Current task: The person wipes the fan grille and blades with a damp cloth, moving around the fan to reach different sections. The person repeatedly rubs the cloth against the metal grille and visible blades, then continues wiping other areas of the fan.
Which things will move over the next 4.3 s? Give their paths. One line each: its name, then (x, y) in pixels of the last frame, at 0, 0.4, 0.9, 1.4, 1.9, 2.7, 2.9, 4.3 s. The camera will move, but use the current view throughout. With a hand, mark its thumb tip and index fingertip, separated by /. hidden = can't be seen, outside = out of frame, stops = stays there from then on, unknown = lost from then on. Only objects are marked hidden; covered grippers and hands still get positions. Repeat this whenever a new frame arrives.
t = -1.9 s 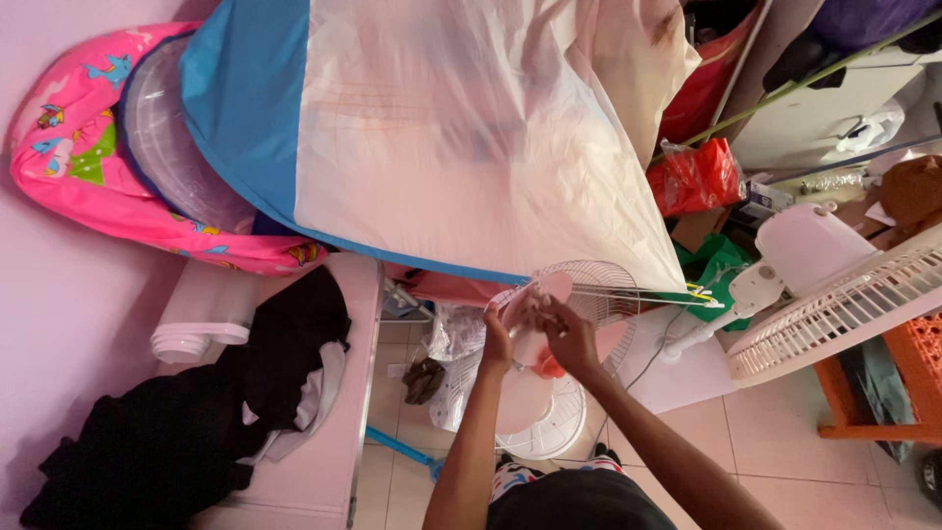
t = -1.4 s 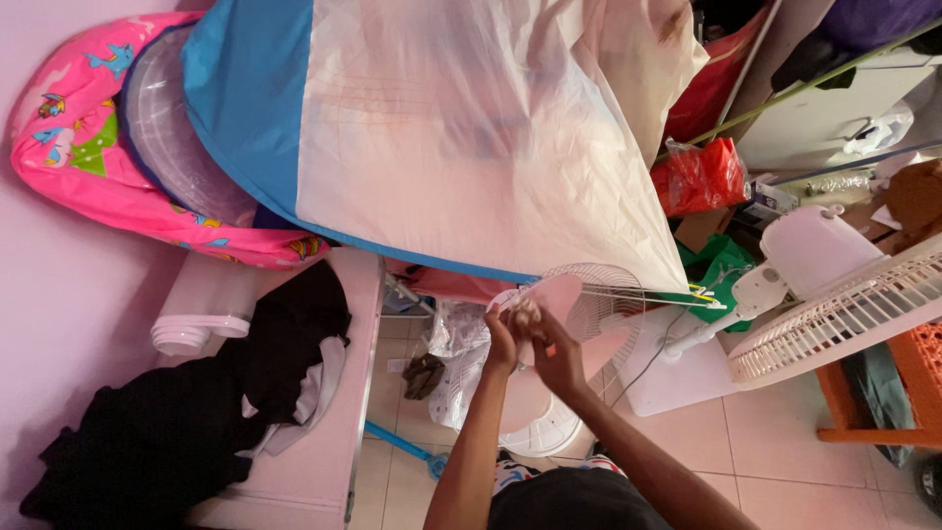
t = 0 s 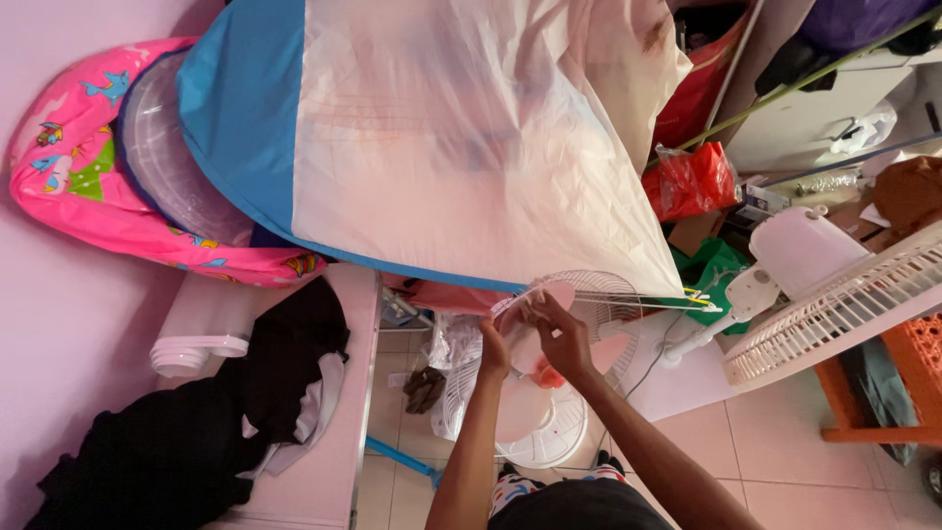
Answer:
small dirty cloth: (534, 306) (535, 304) (572, 295) (511, 339) (555, 312) (571, 299) (510, 329) (541, 307)
left hand: (488, 312)/(516, 301) (491, 312)/(522, 302) (493, 315)/(528, 307) (492, 310)/(521, 322) (498, 317)/(526, 309) stops
right hand: (549, 314)/(545, 299) (543, 320)/(543, 304) (568, 303)/(571, 296) (513, 357)/(512, 345) (561, 318)/(565, 310) (564, 301)/(567, 295) (517, 356)/(516, 342) (539, 323)/(541, 309)

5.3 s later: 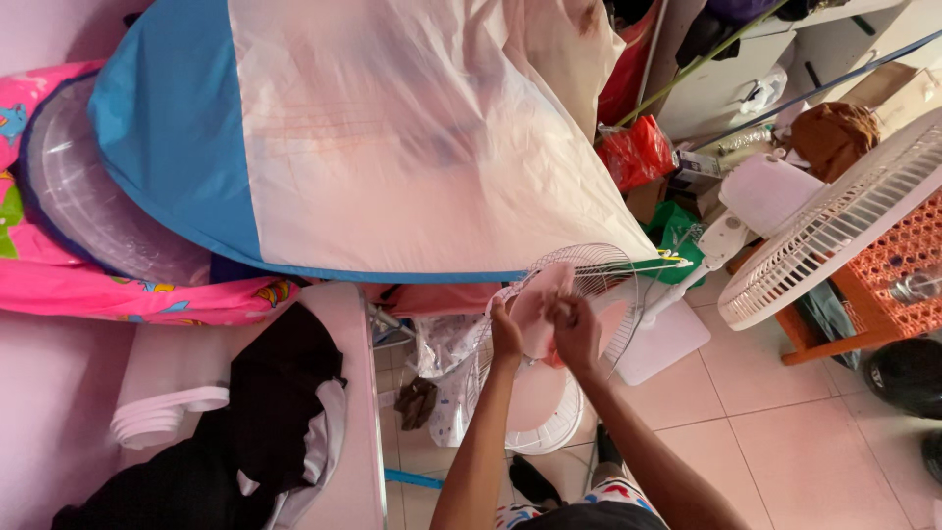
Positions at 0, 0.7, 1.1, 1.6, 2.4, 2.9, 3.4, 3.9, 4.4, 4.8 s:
small dirty cloth: (556, 306) (544, 285) (543, 291) (571, 270) (562, 274) (567, 267) (546, 305) (529, 305) (562, 279) (562, 282)
right hand: (553, 312)/(554, 302) (545, 301)/(545, 282) (549, 308)/(550, 284) (570, 290)/(568, 273) (561, 289)/(560, 275) (565, 285)/(564, 272) (552, 295)/(550, 286) (551, 311)/(551, 291) (557, 301)/(557, 284) (558, 300)/(559, 274)

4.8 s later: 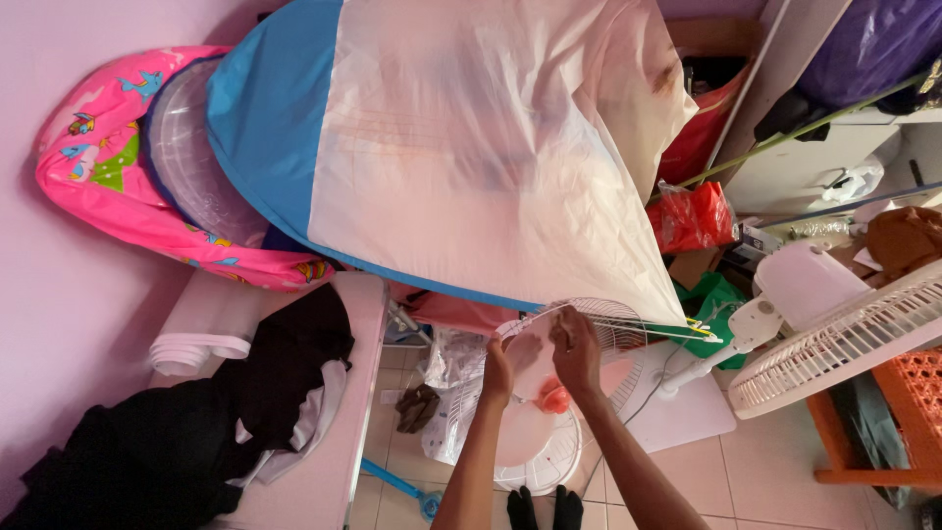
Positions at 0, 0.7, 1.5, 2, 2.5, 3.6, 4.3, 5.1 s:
small dirty cloth: (561, 328) (542, 373) (528, 343) (542, 355) (568, 330) (549, 347) (514, 358) (515, 357)
left hand: (495, 332)/(525, 331) (491, 333)/(523, 330) (500, 332)/(534, 334) (493, 341)/(517, 333) (492, 336)/(522, 335) (486, 334)/(499, 328) (483, 330)/(518, 334) (483, 330)/(504, 325)
right hand: (553, 345)/(558, 320) (555, 388)/(547, 368) (540, 352)/(545, 338) (547, 347)/(556, 327) (552, 343)/(562, 330) (545, 344)/(554, 329) (533, 358)/(538, 336) (533, 352)/(537, 334)

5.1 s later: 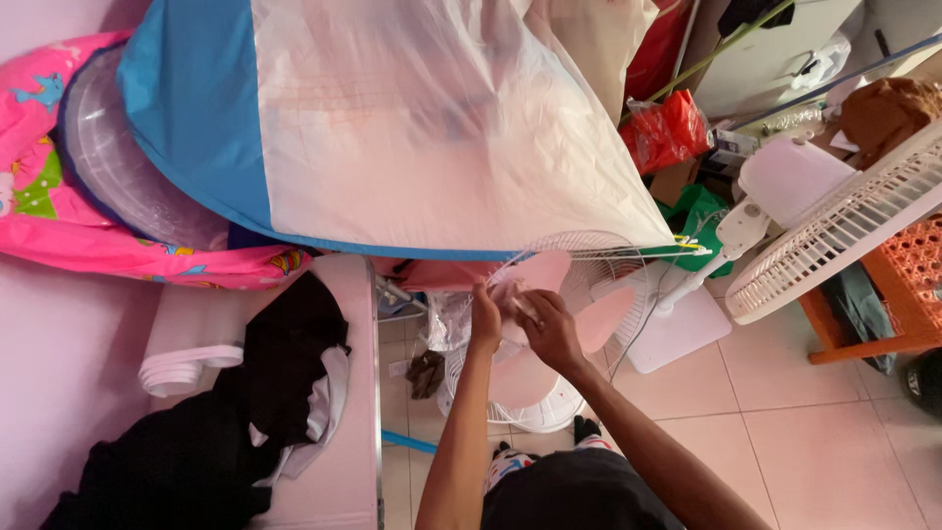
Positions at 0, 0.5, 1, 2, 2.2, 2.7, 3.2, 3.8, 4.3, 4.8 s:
small dirty cloth: (515, 302) (553, 282) (561, 253) (509, 297) (552, 266) (522, 286) (505, 309) (537, 283) (503, 310) (520, 315)
left hand: (477, 282)/(497, 275) (476, 287)/(517, 288) (475, 278)/(509, 279) (479, 285)/(497, 285) (480, 283)/(517, 285) (483, 281)/(514, 276) (484, 284)/(528, 285) (477, 287)/(514, 282) stops
right hand: (532, 294)/(533, 276) (544, 279)/(547, 267) (548, 277)/(552, 267) (528, 303)/(529, 280) (536, 290)/(540, 271) (524, 306)/(527, 285) (522, 312)/(522, 289) (531, 305)/(534, 284) (521, 321)/(524, 300) (527, 314)/(529, 294)

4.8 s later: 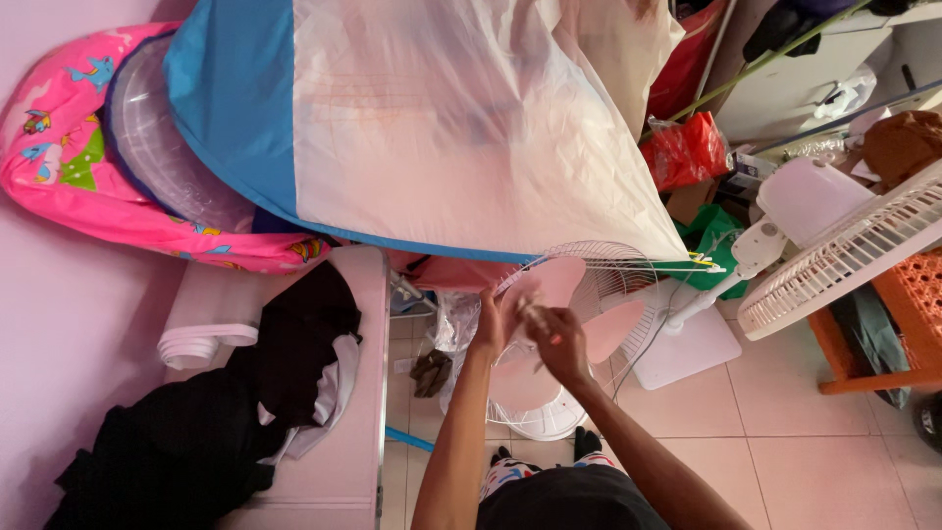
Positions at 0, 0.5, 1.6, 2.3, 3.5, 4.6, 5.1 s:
small dirty cloth: (530, 315) (545, 274) (548, 295) (513, 330) (552, 321) (544, 284) (528, 311)
right hand: (536, 314)/(539, 294) (536, 300)/(542, 277) (535, 305)/(539, 288) (523, 319)/(528, 300) (553, 316)/(545, 304) (544, 295)/(552, 278) (540, 305)/(539, 282)

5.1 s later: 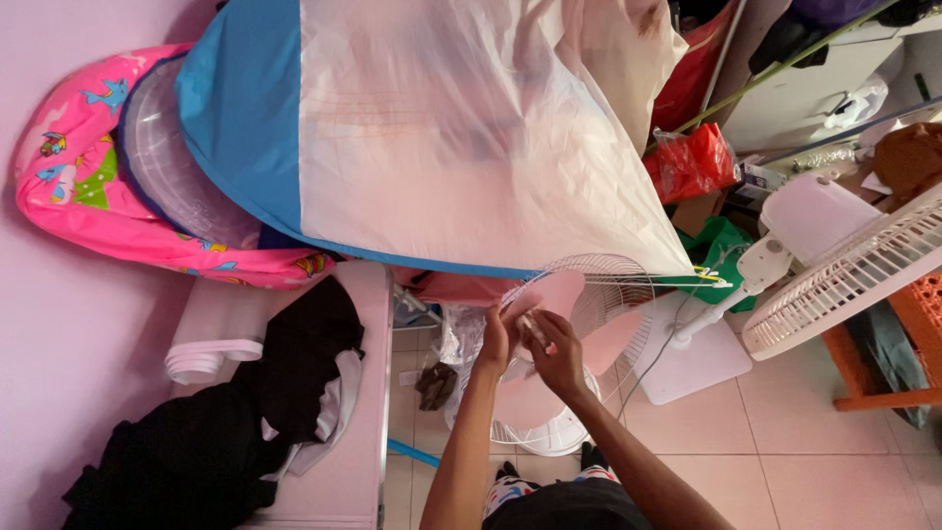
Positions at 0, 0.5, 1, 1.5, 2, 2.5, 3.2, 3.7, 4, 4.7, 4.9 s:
small dirty cloth: (528, 327) (569, 312) (565, 292) (543, 310) (539, 333) (568, 309) (543, 329) (575, 295) (539, 330) (540, 324) (539, 297)
right hand: (541, 320)/(540, 298) (558, 311)/(563, 297) (559, 304)/(565, 285) (551, 312)/(554, 297) (538, 318)/(542, 299) (551, 308)/(558, 297) (543, 319)/(549, 300) (562, 306)/(572, 293) (543, 318)/(543, 305) (540, 314)/(542, 296) (542, 314)/(547, 293)

